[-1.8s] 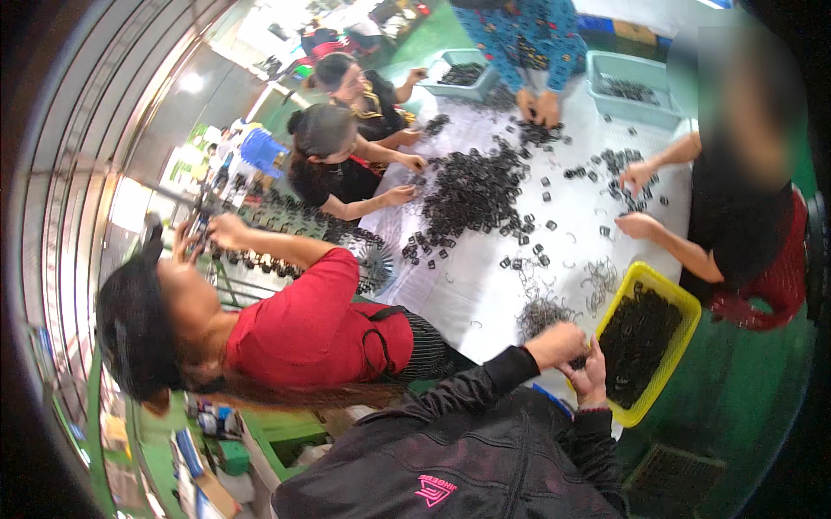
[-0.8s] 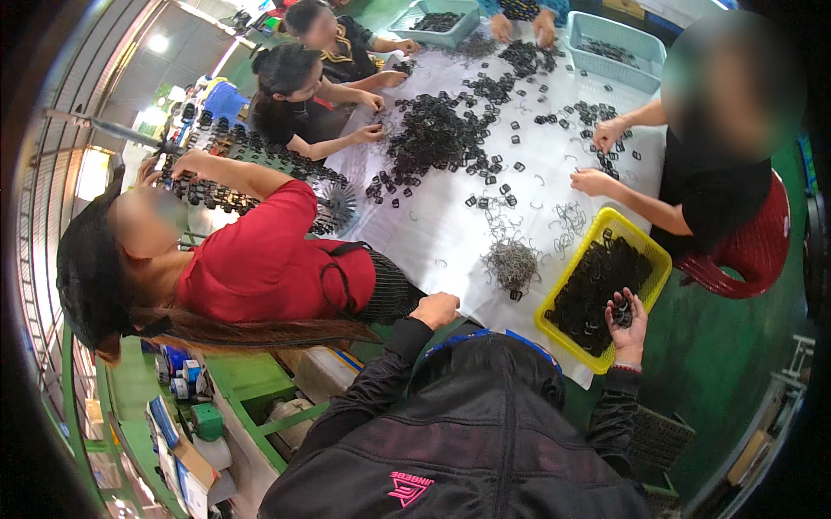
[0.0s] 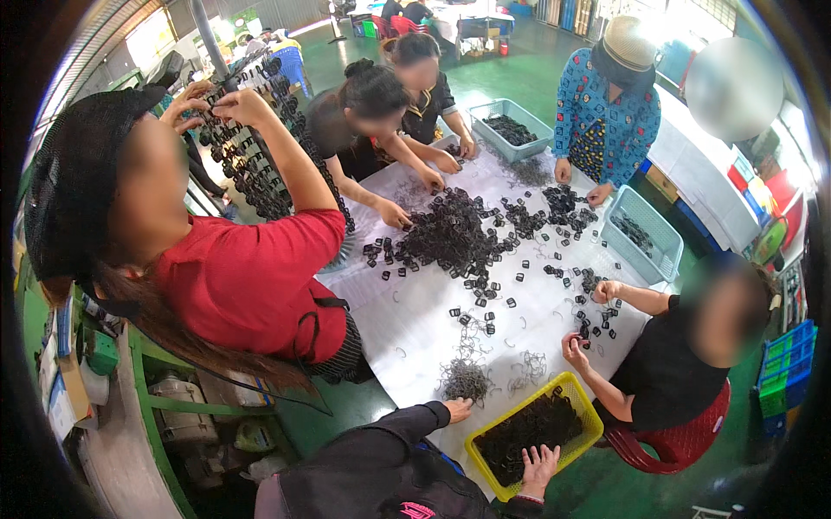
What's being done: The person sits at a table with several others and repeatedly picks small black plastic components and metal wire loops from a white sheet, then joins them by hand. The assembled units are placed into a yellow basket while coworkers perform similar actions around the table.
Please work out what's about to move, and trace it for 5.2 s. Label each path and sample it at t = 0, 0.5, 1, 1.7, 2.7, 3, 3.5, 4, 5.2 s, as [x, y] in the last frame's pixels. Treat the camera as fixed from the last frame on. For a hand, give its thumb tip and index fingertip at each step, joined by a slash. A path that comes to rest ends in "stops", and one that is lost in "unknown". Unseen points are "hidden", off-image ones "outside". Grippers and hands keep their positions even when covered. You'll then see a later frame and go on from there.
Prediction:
handful of black plastic buckles: hidden hidden hidden hidden hidden [489, 338] [446, 335] [452, 340] [476, 315]
left hand: [458, 415]/[467, 410] [461, 418]/[464, 412] [452, 390]/[447, 388] [479, 394]/[494, 372] [464, 319]/[462, 325] [487, 321]/[485, 328] [445, 336]/[445, 327] [455, 338]/[453, 336] [480, 308]/[477, 310]
right hand: [549, 447]/[559, 447] [541, 454]/[547, 447] [541, 448]/[540, 439] [530, 433]/[529, 424] [479, 344]/[484, 340] [499, 336]/[490, 330] [495, 341]/[502, 334] [491, 334]/[492, 343] [512, 316]/[520, 313]

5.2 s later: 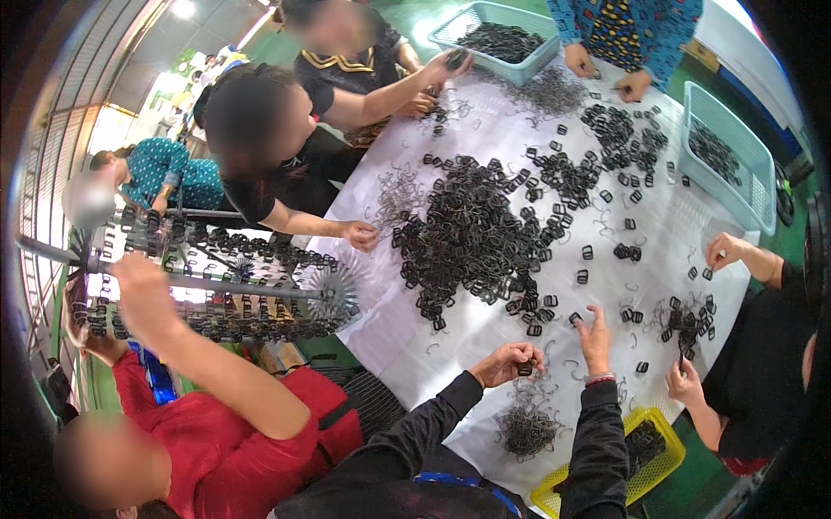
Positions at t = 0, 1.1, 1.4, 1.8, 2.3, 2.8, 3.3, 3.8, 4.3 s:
handful of black plastic buckles: [525, 368] [570, 401] [572, 385] [575, 366] [584, 381] [529, 381] [530, 383] [555, 410] outside
left hand: [528, 357]/[527, 357] [531, 342]/[525, 336] [516, 358]/[512, 349] [528, 351]/[530, 347] [535, 324]/[530, 311] [514, 331]/[516, 332] [543, 326]/[544, 311] [544, 355]/[538, 347] [532, 393]/[527, 388]
right hand: [580, 324]/[590, 316] [572, 377]/[563, 372] [543, 330]/[554, 313] [566, 356]/[567, 359] [589, 367]/[592, 375] [527, 384]/[532, 377] [526, 390]/[536, 374] [553, 404]/[549, 408] [591, 509]/[579, 510]

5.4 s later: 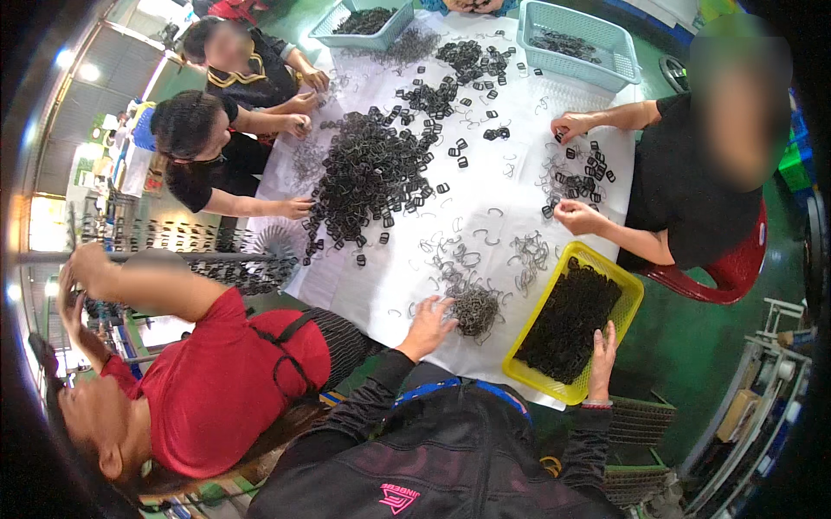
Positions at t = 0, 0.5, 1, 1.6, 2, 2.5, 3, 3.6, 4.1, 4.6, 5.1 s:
clump of black buckles and wire loops: hidden hidden hidden hidden hidden hidden hidden [411, 195] [422, 200] [495, 209] [481, 217]
left hand: [455, 322]/[453, 298] [463, 272]/[468, 255] [490, 222]/[505, 205] [427, 247]/[439, 229] [467, 264]/[481, 251] [434, 288]/[440, 265] [416, 316]/[406, 299] [378, 258]/[338, 243] [406, 210]/[399, 186] [486, 222]/[489, 204] [444, 222]/[443, 198]
right hand: [596, 331]/[602, 320] [520, 269]/[536, 241] [501, 289]/[518, 262] [469, 284]/[491, 269] [510, 284]/[525, 267] [493, 296]/[496, 275] [495, 308]/[493, 284] [470, 256]/[481, 220] [439, 214]/[443, 174] [490, 223]/[495, 202] [512, 227]/[510, 219]

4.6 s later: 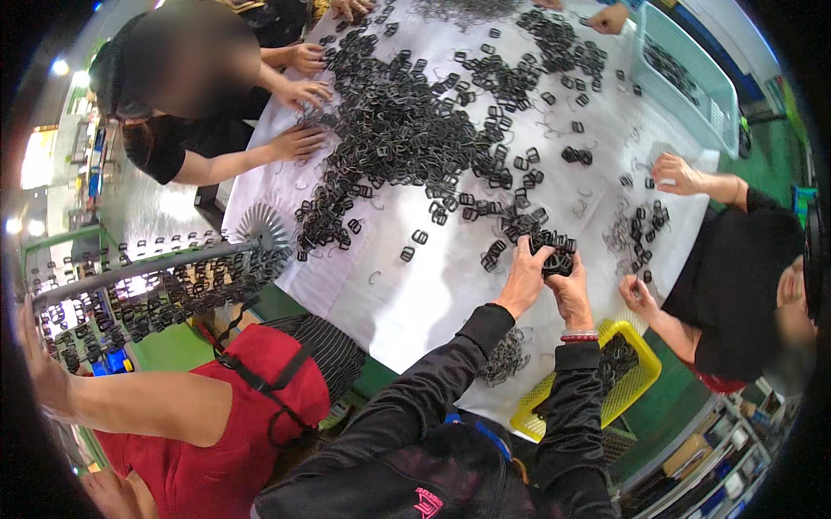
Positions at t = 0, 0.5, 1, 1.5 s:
clump of black buckles and wire loops: [552, 253] [535, 261] [527, 252] [527, 249]
left hand: [538, 267]/[549, 247] [491, 260]/[497, 227] [476, 263]/[473, 236] [489, 263]/[484, 254]
right hand: [544, 273]/[555, 246] [568, 286]/[566, 272] [566, 302]/[586, 277] [540, 295]/[552, 286]

